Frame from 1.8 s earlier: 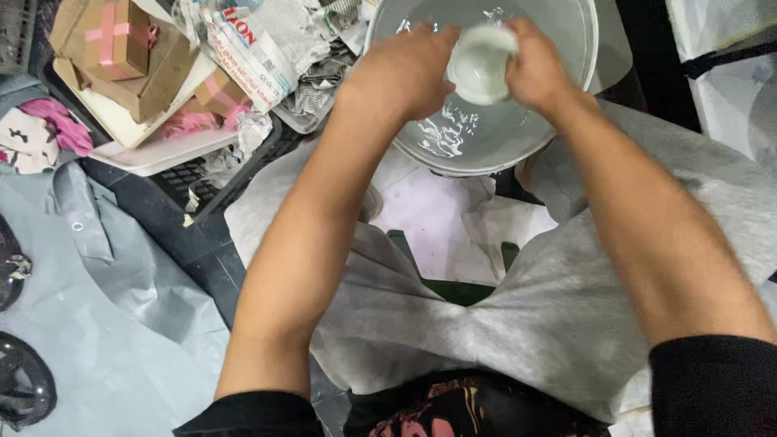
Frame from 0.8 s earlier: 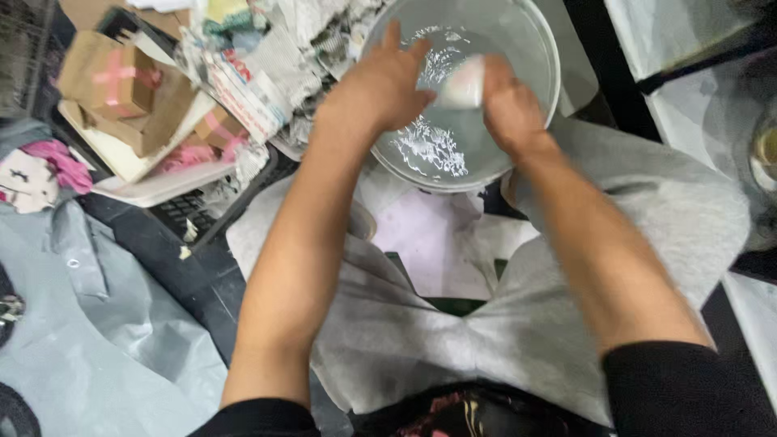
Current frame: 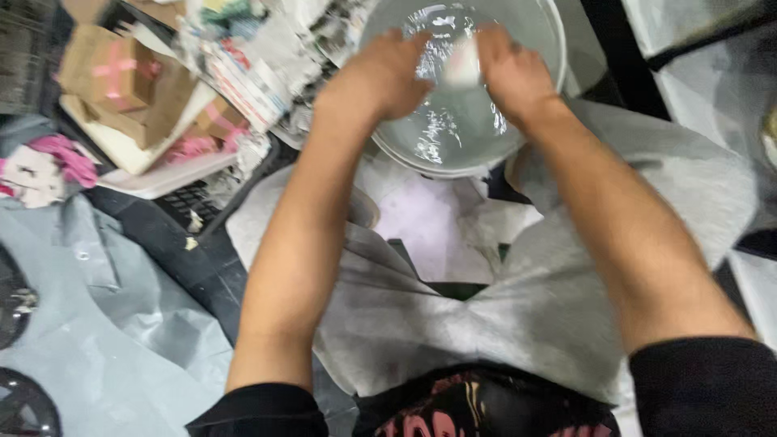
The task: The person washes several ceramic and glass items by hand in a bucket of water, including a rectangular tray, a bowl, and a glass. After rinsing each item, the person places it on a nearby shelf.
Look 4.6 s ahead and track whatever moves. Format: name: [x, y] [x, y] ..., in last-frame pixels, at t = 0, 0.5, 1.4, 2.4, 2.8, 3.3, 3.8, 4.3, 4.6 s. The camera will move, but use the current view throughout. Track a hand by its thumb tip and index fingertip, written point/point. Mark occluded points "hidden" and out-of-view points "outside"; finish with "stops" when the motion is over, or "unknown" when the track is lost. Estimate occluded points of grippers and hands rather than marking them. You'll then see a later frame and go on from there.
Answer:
pale green ceramic bowl: [463, 61] [485, 93] [473, 39] outside outside outside hidden hidden hidden
left hand: [429, 93]/[426, 40] [394, 80]/[414, 21] [450, 73]/outside outside outside outside [497, 75]/[494, 53] [433, 129]/[417, 113] [431, 129]/[403, 127]
right hand: [498, 66]/[488, 35] [508, 95]/[503, 69] [504, 34]/[498, 4] outside outside [765, 408]/[760, 403] outside [489, 142]/[479, 121] [462, 142]/[472, 138]

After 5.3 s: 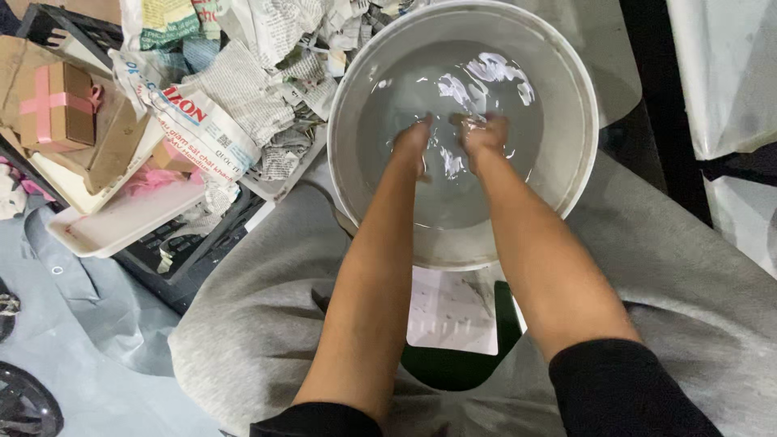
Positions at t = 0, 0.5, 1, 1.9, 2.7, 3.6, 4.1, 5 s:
tall clear drinking glass: hidden [429, 120] [429, 89] [429, 138] [447, 153] [453, 141] [443, 164] [434, 149]
left hand: [429, 115]/[413, 129] [400, 96]/[432, 112] [385, 98]/[416, 100] [405, 113]/[424, 126] [469, 110]/[470, 148] [472, 98]/[474, 118] [461, 132]/[456, 147] [432, 111]/[435, 115]
right hand: [455, 121]/[467, 114] [420, 145]/[423, 135] [407, 104]/[409, 103] [447, 88]/[505, 56] [486, 76]/[498, 82] [489, 69]/[463, 80] [472, 72]/[459, 85] [466, 61]/[443, 81]

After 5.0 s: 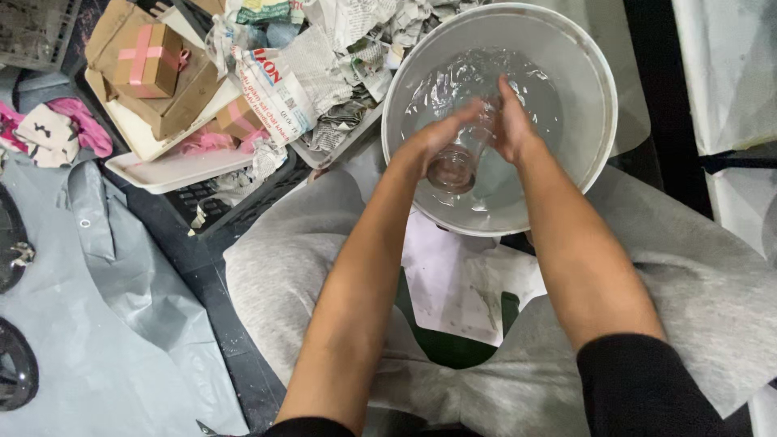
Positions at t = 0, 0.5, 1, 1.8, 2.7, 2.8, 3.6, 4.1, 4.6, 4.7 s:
tall clear drinking glass: [463, 148] [470, 135] [471, 130] [481, 127] [499, 139] [497, 133] [487, 130] [491, 130] [488, 120] [491, 121]
left hand: [472, 107]/[466, 121] [480, 118]/[420, 99] [483, 134]/[453, 117] [448, 87]/[454, 119] [448, 56]/[447, 76] [447, 58]/[461, 65] [476, 68]/[448, 84] [462, 57]/[474, 73] [433, 40]/[480, 37] [449, 42]/[476, 43]
right hand: [502, 76]/[476, 96] [469, 131]/[461, 126] [487, 169]/[484, 128] [505, 164]/[499, 110] [497, 113]/[482, 142] [496, 123]/[479, 141] [492, 174]/[510, 124] [488, 168]/[495, 145] [488, 149]/[465, 143] [485, 155]/[478, 146]

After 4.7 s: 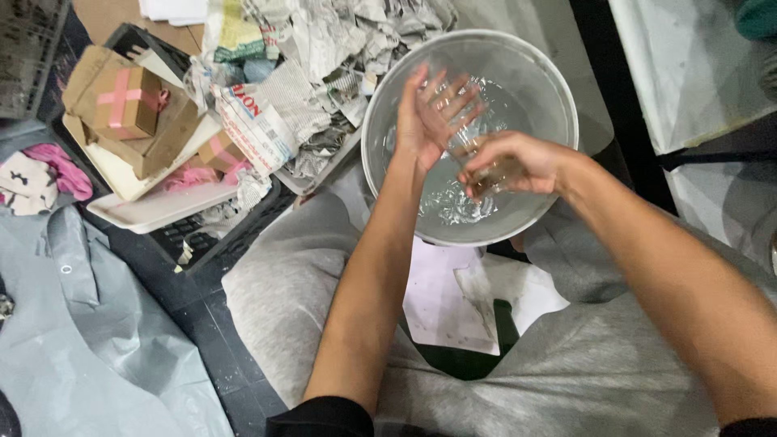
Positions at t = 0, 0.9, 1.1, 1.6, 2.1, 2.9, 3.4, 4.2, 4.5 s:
tall clear drinking glass: [465, 136] [454, 164] [454, 167] [453, 163] [461, 125] [465, 132] [480, 130] [535, 83] [484, 121]
left hand: [420, 68]/[444, 67] [484, 142]/[430, 149] [477, 148]/[438, 157] [473, 142]/[424, 143] [477, 105]/[429, 86] [450, 106]/[442, 110] [426, 111]/[450, 124] [421, 84]/[459, 79] [409, 126]/[416, 128]
right hand: [462, 167]/[455, 159] [458, 191]/[485, 148] [455, 197]/[478, 156] [452, 155]/[463, 156] [465, 174]/[489, 118] [484, 186]/[496, 122] [486, 162]/[500, 92] [532, 77]/[585, 53] [458, 137]/[487, 101]

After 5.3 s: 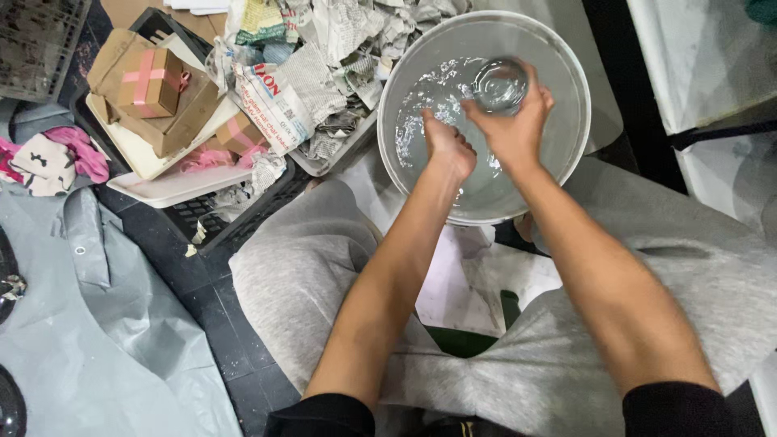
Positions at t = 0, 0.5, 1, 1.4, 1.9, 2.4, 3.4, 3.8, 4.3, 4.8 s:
tall clear drinking glass: [498, 87] [496, 85] [494, 88] [497, 82] [502, 88] [496, 133] outside outside outside outside
left hand: [424, 110]/[461, 127] [415, 112]/[453, 121] [414, 110]/[440, 123] [415, 108]/[448, 125] [427, 101]/[451, 129] [488, 65]/[502, 88] outside outside outside/[736, 430] outside/[748, 430]
right hand: [462, 107]/[503, 65] [453, 112]/[491, 72] [454, 113]/[492, 72] [460, 106]/[498, 69] [464, 111]/[506, 70] [465, 193]/[510, 111] [730, 434]/outside [758, 412]/outside outside outside

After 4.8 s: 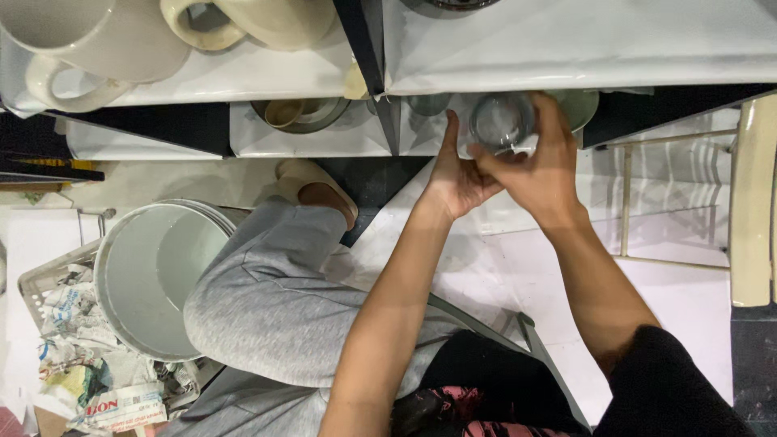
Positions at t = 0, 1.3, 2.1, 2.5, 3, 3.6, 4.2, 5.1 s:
tall clear drinking glass: [499, 127] [494, 99] [485, 121] stops
small clear glass: [371, 108] [371, 108] [371, 108] [371, 108] [371, 108] hidden hidden [368, 138]
left hand: [448, 118]/[504, 152] [442, 109]/[487, 136] [466, 182]/[473, 171] [432, 215]/[435, 207] [279, 152]/[271, 133] [288, 109]/[279, 93] [351, 120]/[352, 105] [365, 152]/[369, 144]
right hand: [475, 148]/[524, 93] [467, 128]/[508, 98] [484, 189]/[497, 176] [464, 230]/[467, 219] [316, 177]/[305, 148] [314, 132]/[312, 108] [345, 211]/[336, 176] [358, 207]/[360, 172]

